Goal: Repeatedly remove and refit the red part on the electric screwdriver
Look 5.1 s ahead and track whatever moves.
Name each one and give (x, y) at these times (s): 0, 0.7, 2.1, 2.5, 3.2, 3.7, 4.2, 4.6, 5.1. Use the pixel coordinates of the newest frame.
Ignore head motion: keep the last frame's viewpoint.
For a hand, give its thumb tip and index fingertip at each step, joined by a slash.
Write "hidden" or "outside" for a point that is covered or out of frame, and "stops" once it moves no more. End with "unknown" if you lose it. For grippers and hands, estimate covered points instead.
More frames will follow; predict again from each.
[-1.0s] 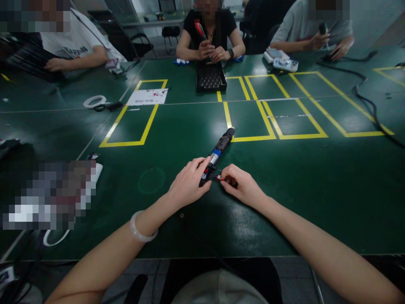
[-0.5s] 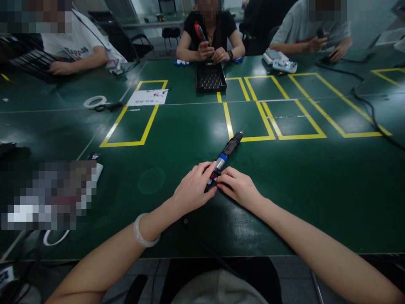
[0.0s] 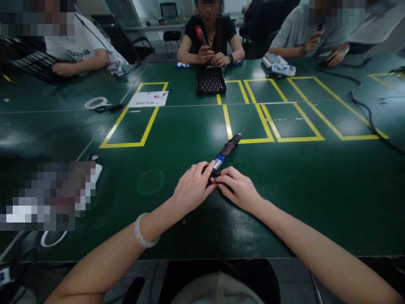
black and blue electric screwdriver: (221, 158) (158, 133) (133, 134) (133, 134) (130, 134) (150, 135) (204, 149) (213, 155) (212, 156)
small red part: (213, 182) (158, 149) (212, 180) (214, 185) (215, 178) (214, 169) (211, 174) (209, 178) (209, 178)
left hand: (214, 183)/(214, 163) (162, 150)/(153, 139) (211, 186)/(211, 179) (215, 190)/(215, 187) (139, 150)/(128, 143) (156, 156)/(146, 142) (198, 177)/(198, 155) (205, 184)/(207, 161) (210, 181)/(207, 161)
right hand: (221, 185)/(216, 184) (222, 185)/(217, 184) (219, 184)/(215, 180) (215, 187)/(219, 184) (218, 180)/(217, 175) (214, 169)/(217, 167) (214, 178)/(217, 177) (213, 181)/(214, 182) (216, 178)/(211, 180)

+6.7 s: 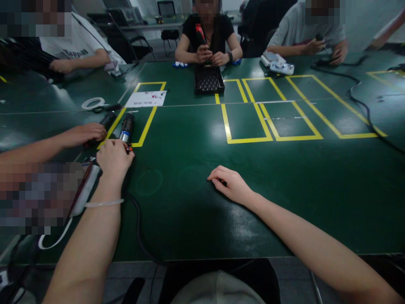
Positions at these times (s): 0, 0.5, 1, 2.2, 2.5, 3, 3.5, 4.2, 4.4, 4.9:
black and blue electric screwdriver: (126, 133) (124, 134) (125, 133) (125, 133) (124, 135) (146, 136) (203, 150) (211, 155) (210, 156) (187, 142)
small red part: (129, 149) (126, 147) (174, 154) (207, 178) (208, 178) (207, 179) (209, 175) (208, 177) (207, 178) (182, 162)
left hand: (135, 149)/(125, 147) (128, 147)/(119, 147) (170, 153)/(173, 151) (146, 149)/(135, 140) (133, 152)/(119, 148) (155, 154)/(142, 145) (199, 178)/(197, 159) (209, 184)/(206, 162) (207, 181)/(204, 161) (185, 164)/(182, 147)

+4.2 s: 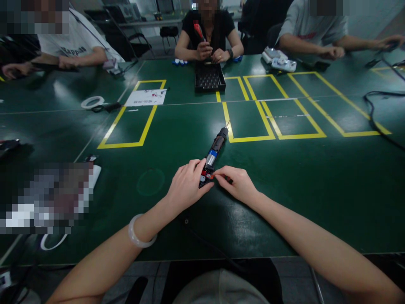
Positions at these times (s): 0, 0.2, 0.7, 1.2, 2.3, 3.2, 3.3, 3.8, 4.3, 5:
black and blue electric screwdriver: (213, 155) (212, 155) (189, 141) (128, 133) (126, 132) (126, 132) (126, 132) (131, 134) (187, 142) (214, 155)
small red part: (210, 177) (209, 178) (184, 161) (131, 149) (204, 175) (210, 177) stops
left hand: (212, 183)/(208, 161) (209, 180)/(206, 160) (186, 163)/(184, 146) (138, 149)/(125, 139) (203, 179)/(204, 172) (147, 148)/(130, 133) (139, 150)/(120, 141) (142, 155)/(128, 148) (187, 167)/(181, 149) (207, 184)/(208, 161)

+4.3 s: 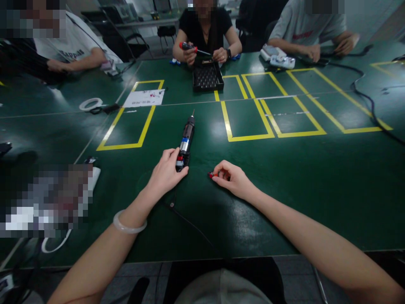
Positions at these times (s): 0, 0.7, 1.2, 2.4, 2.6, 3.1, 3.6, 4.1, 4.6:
black and blue electric screwdriver: (185, 142) (213, 155) (213, 154) (125, 133) stops
small red part: (211, 176) (209, 176) (210, 176) (128, 149) (127, 149) (164, 149) (207, 174) (209, 179) (209, 177)
left hand: (186, 167)/(180, 149) (206, 184)/(207, 161) (210, 181)/(205, 159) (136, 149)/(123, 140) (134, 149)/(122, 143) (163, 149)/(163, 147) (205, 178)/(207, 170) (206, 181)/(208, 179) (206, 180)/(206, 170)

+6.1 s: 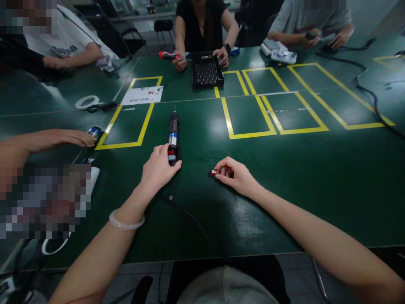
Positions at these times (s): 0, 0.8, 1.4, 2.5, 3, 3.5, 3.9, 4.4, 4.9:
black and blue electric screwdriver: (173, 137) (214, 151) (213, 150) (124, 130) (126, 130) (126, 130) (126, 130) (123, 131) (137, 131)
small red part: (213, 172) (212, 173) (211, 173) (125, 146) (166, 146) (212, 168) (215, 176) (213, 173) (214, 172)
left hand: (180, 161)/(170, 146) (211, 184)/(209, 160) (212, 176)/(209, 153) (131, 149)/(117, 142) (165, 146)/(165, 143) (211, 172)/(213, 165) (211, 176)/(212, 170) (135, 149)/(118, 142) (149, 152)/(136, 139)

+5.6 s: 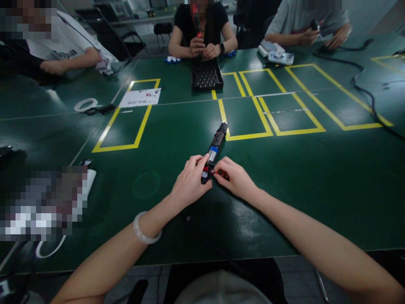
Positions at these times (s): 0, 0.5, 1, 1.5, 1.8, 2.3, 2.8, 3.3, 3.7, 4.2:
black and blue electric screwdriver: (214, 150) (213, 151) (190, 145) (129, 135) (123, 133) (122, 134) (122, 134) (122, 134) (122, 134) hidden
small red part: (212, 171) (211, 172) (186, 165) (130, 151) (127, 150) (147, 150) (207, 172) (209, 177) (210, 172) (210, 172)
left hand: (209, 180)/(210, 155) (213, 175)/(209, 155) (190, 167)/(185, 148) (137, 152)/(124, 141) (132, 152)/(121, 147) (146, 147)/(146, 144) (205, 175)/(206, 166) (208, 180)/(210, 175) (144, 149)/(128, 138) unknown
right hand: (216, 175)/(216, 177) (216, 173)/(214, 176) (218, 174)/(212, 173) (217, 175)/(212, 175) (217, 176)/(211, 177) (216, 177)/(210, 178) (214, 175)/(211, 174) (210, 179)/(212, 175) (214, 177)/(211, 169) (214, 176)/(211, 171)

